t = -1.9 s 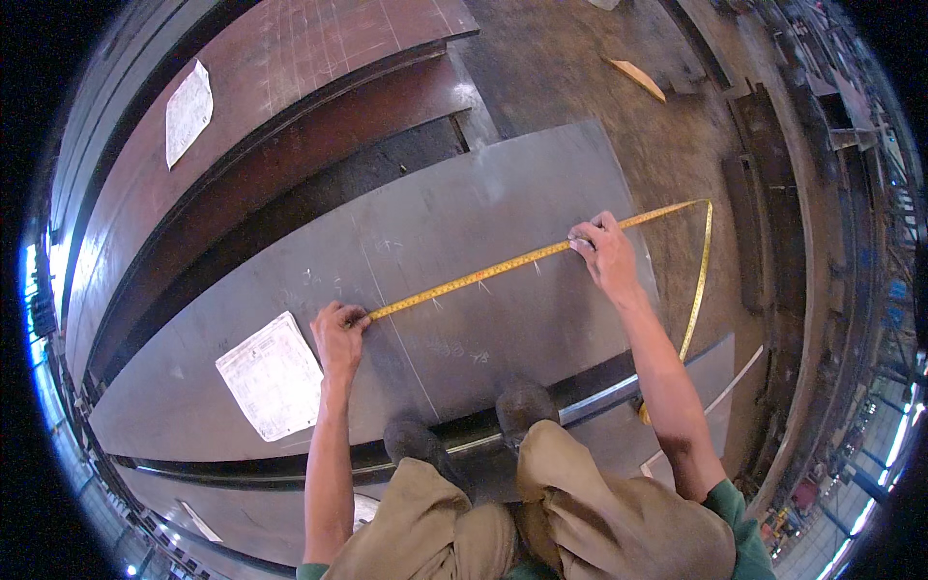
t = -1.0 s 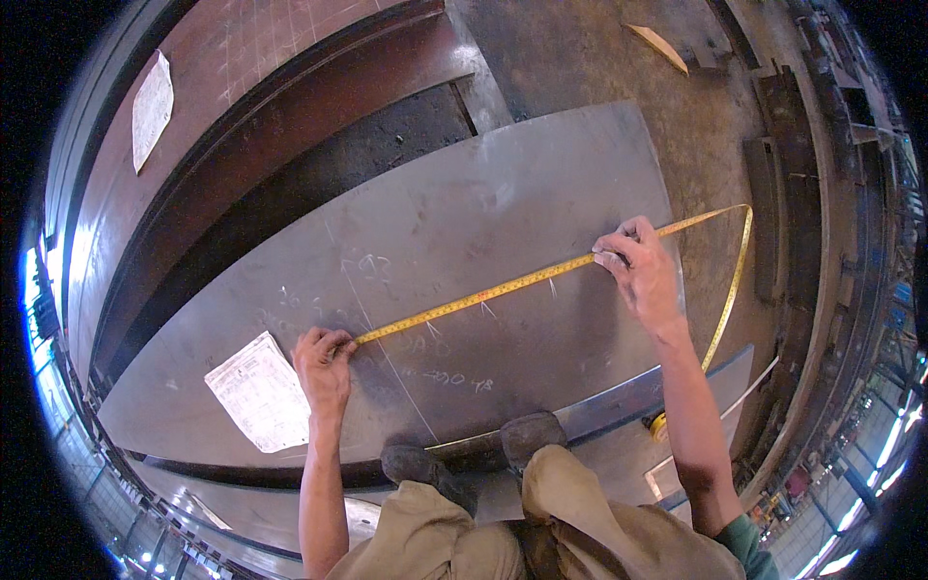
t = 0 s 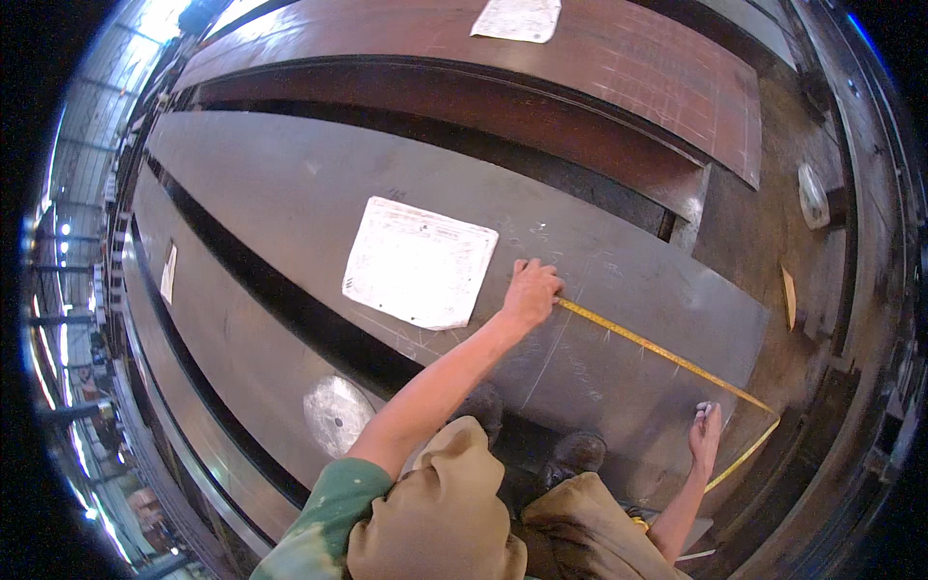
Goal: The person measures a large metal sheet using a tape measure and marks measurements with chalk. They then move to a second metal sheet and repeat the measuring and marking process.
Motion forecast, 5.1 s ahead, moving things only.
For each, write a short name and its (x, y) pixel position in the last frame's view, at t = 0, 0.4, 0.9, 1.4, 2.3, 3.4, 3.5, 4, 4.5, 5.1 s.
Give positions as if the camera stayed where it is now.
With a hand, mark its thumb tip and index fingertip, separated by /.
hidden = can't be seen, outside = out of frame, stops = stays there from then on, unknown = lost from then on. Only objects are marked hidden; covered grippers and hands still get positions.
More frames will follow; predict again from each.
yellow tape measure: (644, 342) (653, 340) (656, 342) (685, 359) stops
white chalk piece: (702, 407) (748, 392) (748, 394) (755, 392) (748, 390) (745, 391) (745, 392) (745, 393) (743, 392) (717, 390)
right hand: (698, 414)/(705, 401) (750, 394)/(758, 376) (750, 392)/(755, 381) (755, 396)/(759, 387) (748, 394)/(751, 389) (748, 393)/(749, 388) (749, 394)/(749, 388) (748, 393)/(749, 388) (745, 393)/(748, 386) (714, 401)/(724, 388)

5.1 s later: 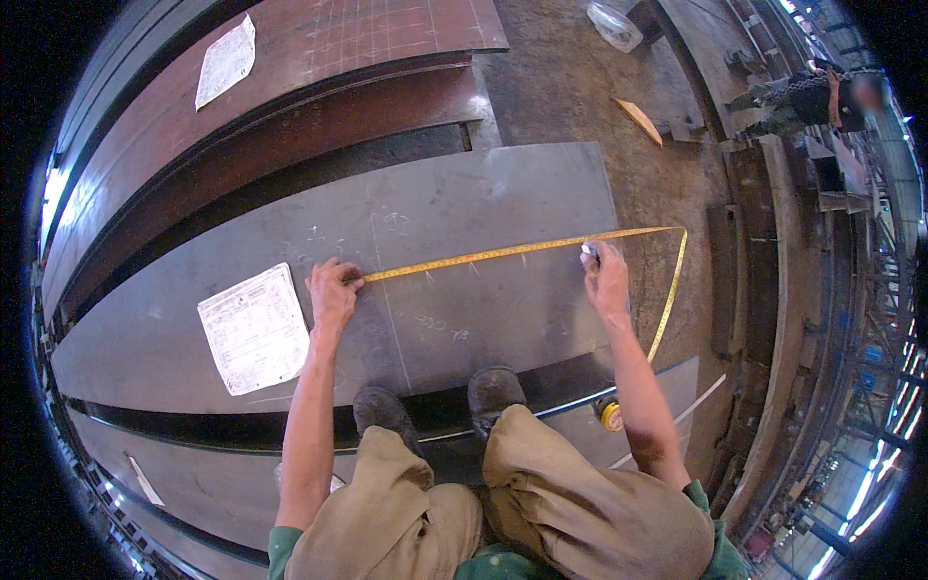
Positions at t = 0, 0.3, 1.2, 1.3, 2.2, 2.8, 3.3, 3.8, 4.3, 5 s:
white chalk piece: (586, 249) (570, 249) (565, 251) (564, 251) (566, 250) (565, 251) (587, 250) (595, 225) (597, 237) (596, 234)
right hand: (591, 261)/(591, 243) (574, 255)/(576, 246) (568, 252)/(569, 246) (570, 252)/(569, 247) (570, 253)/(571, 245) (570, 253)/(569, 247) (594, 256)/(594, 245) (601, 225)/(598, 218) (598, 239)/(598, 234) (599, 235)/(598, 230)

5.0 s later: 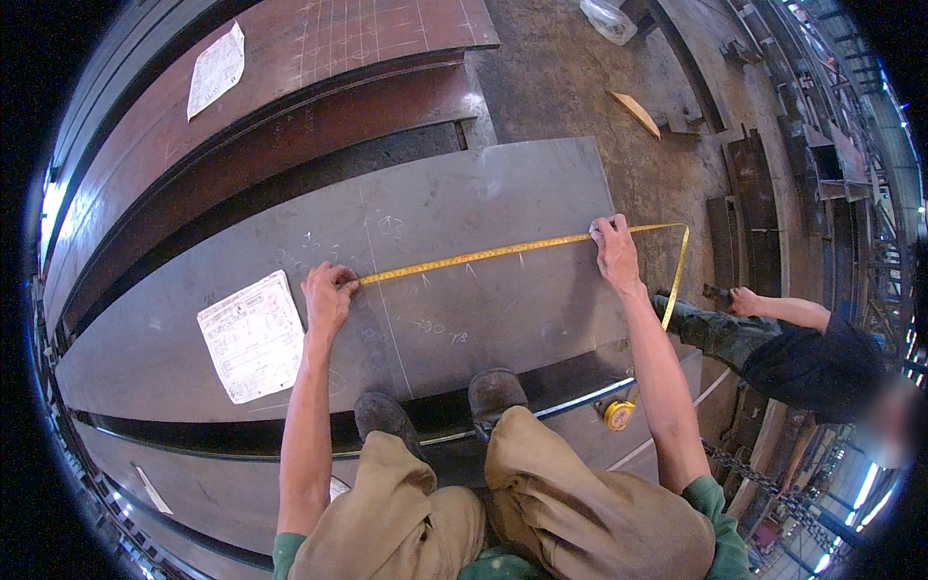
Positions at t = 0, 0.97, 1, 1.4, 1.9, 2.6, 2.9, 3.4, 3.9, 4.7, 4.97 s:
white chalk piece: (594, 231) (581, 224) (581, 223) (590, 231) (593, 232) (593, 232) (593, 231) (599, 246) (562, 249) stops
right hand: (597, 232)/(596, 227) (588, 230)/(586, 221) (589, 229)/(588, 219) (595, 231)/(594, 226) (596, 232)/(594, 226) (597, 233)/(595, 227) (598, 234)/(597, 227) (598, 265)/(601, 235) (567, 253)/(568, 247) stops

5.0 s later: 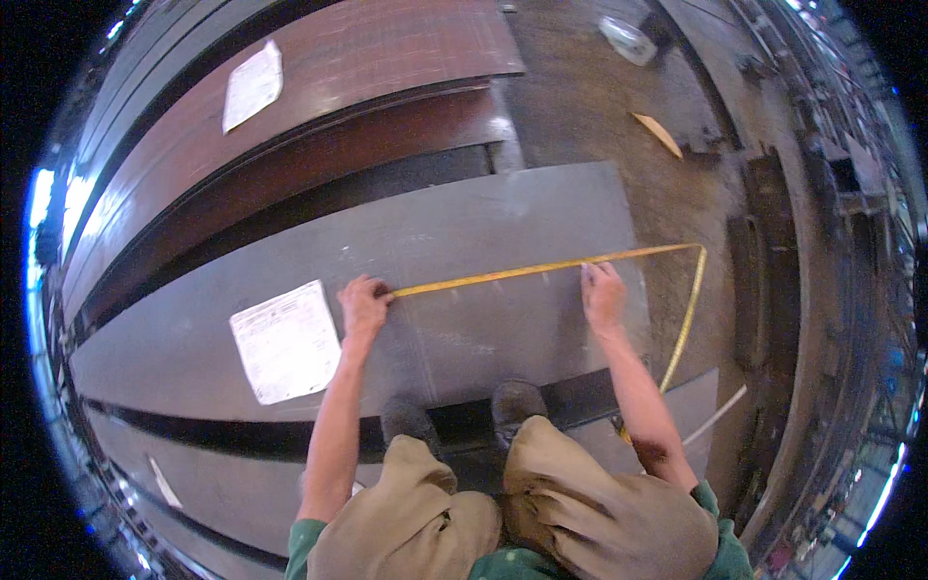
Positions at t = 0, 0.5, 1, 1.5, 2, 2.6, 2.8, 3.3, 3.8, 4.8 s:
yellow tape measure: (541, 268) (521, 271) (519, 271) (517, 272) (512, 273) (545, 269) (538, 270) (548, 264) (541, 265) (561, 253)
white chalk piece: (584, 267) (587, 267) (588, 268) (597, 267) (601, 265) (649, 276) (660, 265) (646, 253) (643, 247) (663, 235)
left hand: (387, 298)/(381, 293) (395, 295)/(391, 291) (398, 291)/(395, 286) (400, 281)/(405, 281) (403, 281)/(408, 282) (406, 288)/(403, 282) (399, 292)/(394, 288) (400, 290)/(396, 287) (399, 292)/(398, 287) (401, 276)/(404, 276)
right hand: (582, 270)/(584, 263) (590, 271)/(588, 263) (591, 267)/(590, 261) (595, 264)/(598, 259) (607, 268)/(610, 263) (645, 275)/(653, 268) (652, 265)/(662, 254) (653, 261)/(645, 240) (644, 247)/(642, 241) (662, 236)/(665, 226)

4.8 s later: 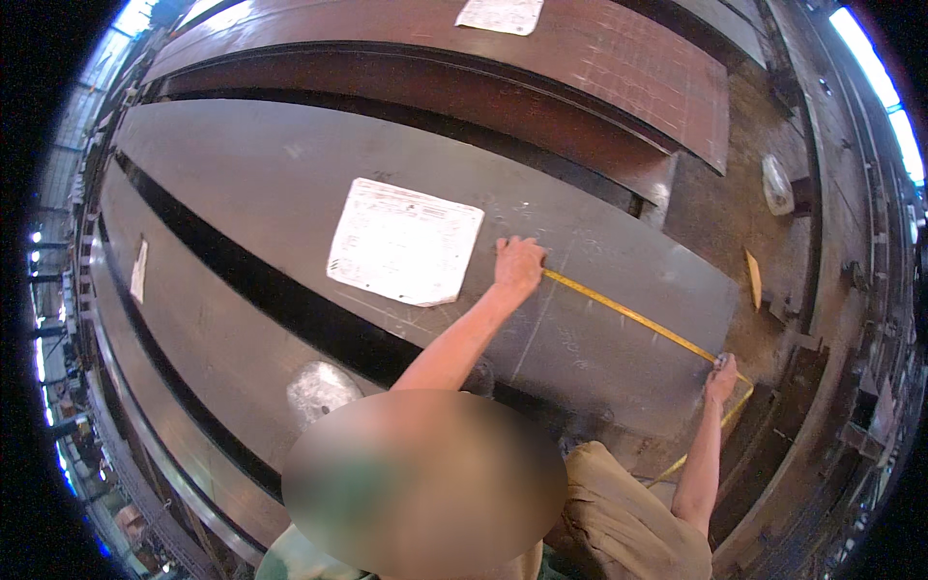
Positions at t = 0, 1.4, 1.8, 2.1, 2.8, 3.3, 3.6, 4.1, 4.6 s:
yellow tape measure: (655, 328) (644, 329) (643, 328) (645, 328) (646, 329) (635, 322) stops
white chalk piece: (719, 361) (644, 344) (636, 342) (641, 341) (640, 342) (643, 344) (645, 341) (643, 351) (642, 351)
left hand: (538, 263)/(539, 265) (526, 277)/(525, 267) (524, 278)/(523, 269) (525, 277)/(525, 270) (525, 278)/(524, 273) (530, 280)/(529, 277) stops
right hand: (719, 361)/(724, 355) (644, 356)/(649, 342) (631, 357)/(639, 341) (636, 358)/(644, 343) (635, 354)/(642, 341) (639, 353)/(646, 340) (641, 351)/(648, 338) (640, 358)/(645, 345) (637, 357)/(645, 345)

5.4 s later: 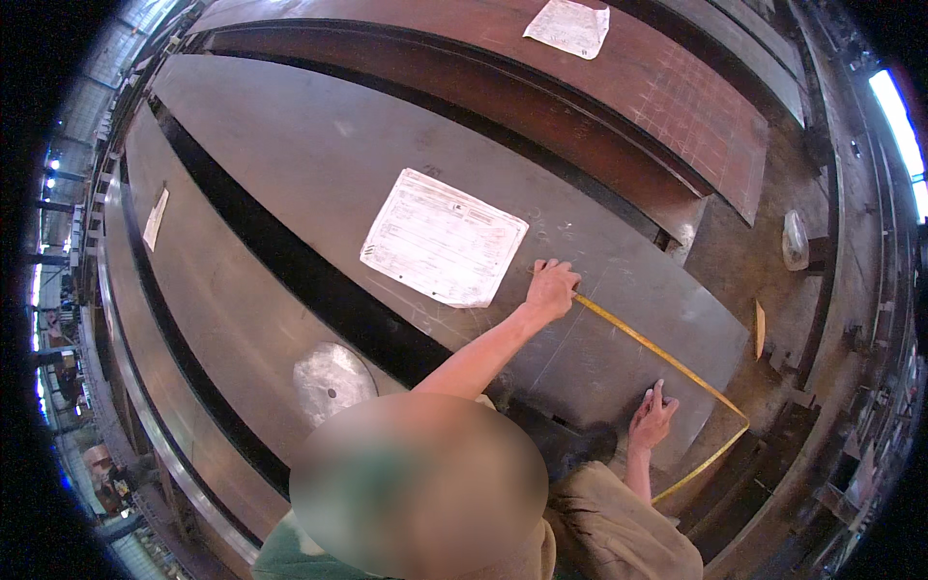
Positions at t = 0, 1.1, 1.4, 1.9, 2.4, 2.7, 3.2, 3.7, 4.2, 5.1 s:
white chalk piece: (658, 384) (690, 378) (691, 380) (692, 380) (685, 384) (667, 371) (663, 367) (663, 367) (646, 414) (663, 366)
right hand: (652, 393)/(663, 381) (696, 383)/(695, 375) (691, 385)/(694, 376) (694, 382)/(697, 376) (687, 386)/(700, 383) (662, 377)/(672, 371) (665, 370)/(667, 366) (664, 369)/(666, 365) (653, 393)/(657, 393) (666, 367)/(666, 367)

